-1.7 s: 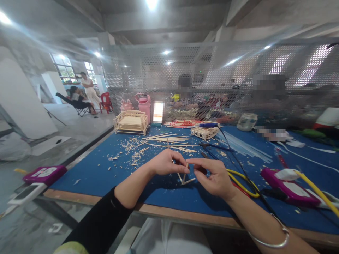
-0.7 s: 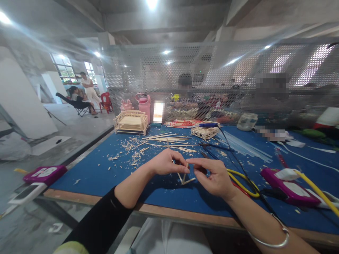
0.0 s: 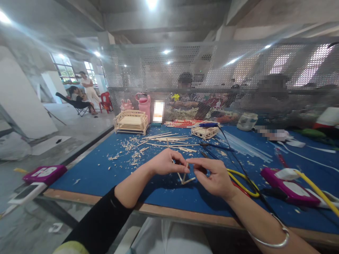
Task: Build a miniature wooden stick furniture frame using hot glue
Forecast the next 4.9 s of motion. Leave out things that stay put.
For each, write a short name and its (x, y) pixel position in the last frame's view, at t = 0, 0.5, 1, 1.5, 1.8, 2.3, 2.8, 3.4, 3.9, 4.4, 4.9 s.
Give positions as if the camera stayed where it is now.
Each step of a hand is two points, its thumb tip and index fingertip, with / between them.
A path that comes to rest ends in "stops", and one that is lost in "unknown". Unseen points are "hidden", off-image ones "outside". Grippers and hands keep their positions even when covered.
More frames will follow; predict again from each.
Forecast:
wooden stick corner frame: (181, 179) (181, 178) (181, 179) (181, 179) (181, 179) (181, 177) (181, 178) (180, 176) (179, 170) stops
left hand: (190, 173)/(187, 172) (192, 174)/(187, 172) (192, 174)/(187, 172) (190, 173)/(187, 172) (190, 173)/(187, 172) (184, 171)/(186, 166) (177, 173)/(179, 173) (178, 170)/(179, 172) (174, 166)/(176, 169) (174, 163)/(175, 167) (174, 163)/(175, 167)
right hand: (196, 169)/(185, 164) (196, 169)/(185, 164) (196, 168)/(185, 164) (196, 168)/(186, 164) (196, 168)/(186, 164) (197, 169)/(185, 164) (197, 168)/(185, 164) (198, 167)/(188, 156) (192, 164)/(186, 156) (186, 162)/(187, 170) (186, 164)/(185, 170)

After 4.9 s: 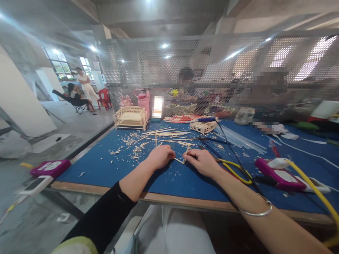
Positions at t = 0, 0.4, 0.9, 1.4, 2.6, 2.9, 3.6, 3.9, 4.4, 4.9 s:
left hand: (173, 156)/(174, 160) (172, 156)/(174, 159) (178, 140)/(180, 138) (188, 149)/(187, 148) (172, 155)/(168, 154) (175, 158)/(168, 155) (176, 158)/(179, 159) stops

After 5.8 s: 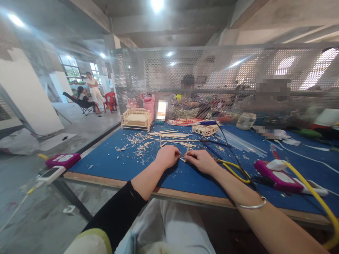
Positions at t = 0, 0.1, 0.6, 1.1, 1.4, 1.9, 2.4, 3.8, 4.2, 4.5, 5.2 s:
wooden stick corner frame: (181, 159) (181, 159) (181, 159) (181, 159) (181, 159) (181, 158) (181, 159) (177, 156) (174, 157) (174, 156) (172, 151)
left hand: (179, 156)/(180, 157) (179, 156)/(180, 156) (179, 156)/(180, 157) (179, 156)/(180, 157) (179, 156)/(180, 157) (179, 156)/(180, 157) (179, 156)/(180, 157) (172, 154)/(171, 154) (168, 154)/(170, 153) (166, 154)/(168, 154) (172, 148)/(170, 143)

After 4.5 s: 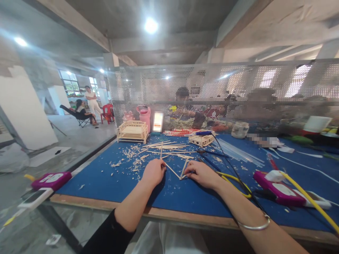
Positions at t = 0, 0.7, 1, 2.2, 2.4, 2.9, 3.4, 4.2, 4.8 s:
wooden stick corner frame: (172, 170) (170, 165) (169, 162) (165, 166) (164, 165) (165, 167) (165, 167) (163, 158) (161, 165)
short wooden stick: hidden hidden hidden hidden (184, 159) (183, 157) (184, 154) (199, 166) (186, 161)
left hand: (164, 168)/(166, 168) (170, 162)/(168, 156) (169, 157)/(167, 153) (164, 156)/(164, 160) (160, 154)/(161, 157) (155, 149)/(156, 148) (157, 147)/(157, 145) (180, 174)/(182, 176) (162, 165)/(167, 163)
right hand: (186, 174)/(183, 177) (181, 174)/(178, 175) (189, 173)/(181, 155) (200, 149)/(197, 151) (215, 142)/(215, 139) (185, 156)/(185, 156) (183, 153)/(183, 153) (196, 165)/(196, 161) (187, 169)/(186, 166)

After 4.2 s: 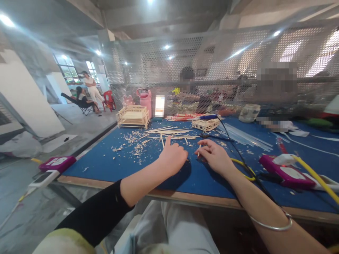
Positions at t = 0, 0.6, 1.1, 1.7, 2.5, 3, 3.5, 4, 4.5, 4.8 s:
wooden stick corner frame: (163, 143) (161, 149) (158, 152) (162, 158) (171, 153) (172, 144) (171, 154) (169, 154) (169, 157) (170, 153)
short wooden stick: (200, 150) (186, 145) (180, 147) hidden hidden hidden (173, 156) (174, 144) (173, 145) (179, 145)
left hand: (180, 158)/(182, 160) (161, 150)/(166, 147) (165, 154)/(165, 153) (172, 164)/(165, 152) (174, 151)/(170, 144) (176, 152)/(180, 147) (170, 151)/(173, 145) (169, 151)/(171, 143) (170, 151)/(172, 144) (170, 159)/(165, 144)
right hand: (197, 149)/(197, 146) (187, 153)/(186, 150) (180, 149)/(177, 147) (174, 162)/(170, 162) (174, 161)/(174, 157) (172, 162)/(173, 158) (173, 163)/(171, 161) (176, 150)/(173, 150) (174, 147)/(174, 151) (183, 147)/(184, 149)

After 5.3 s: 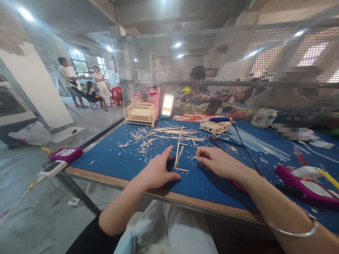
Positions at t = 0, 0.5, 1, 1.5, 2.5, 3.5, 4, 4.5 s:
short wooden stick: (195, 157) (200, 169) stops
blue hot glue gun: (220, 119) (220, 119) (220, 119) (208, 115) (216, 152) (214, 155) (215, 155) (218, 152)
left hand: (177, 173)/(173, 145) (168, 160)/(169, 156) (168, 164)/(171, 159) (170, 168)/(172, 162) (182, 155)/(182, 149) (178, 153)/(181, 150) stops
right hand: (197, 160)/(199, 163) (230, 156)/(224, 154) unknown

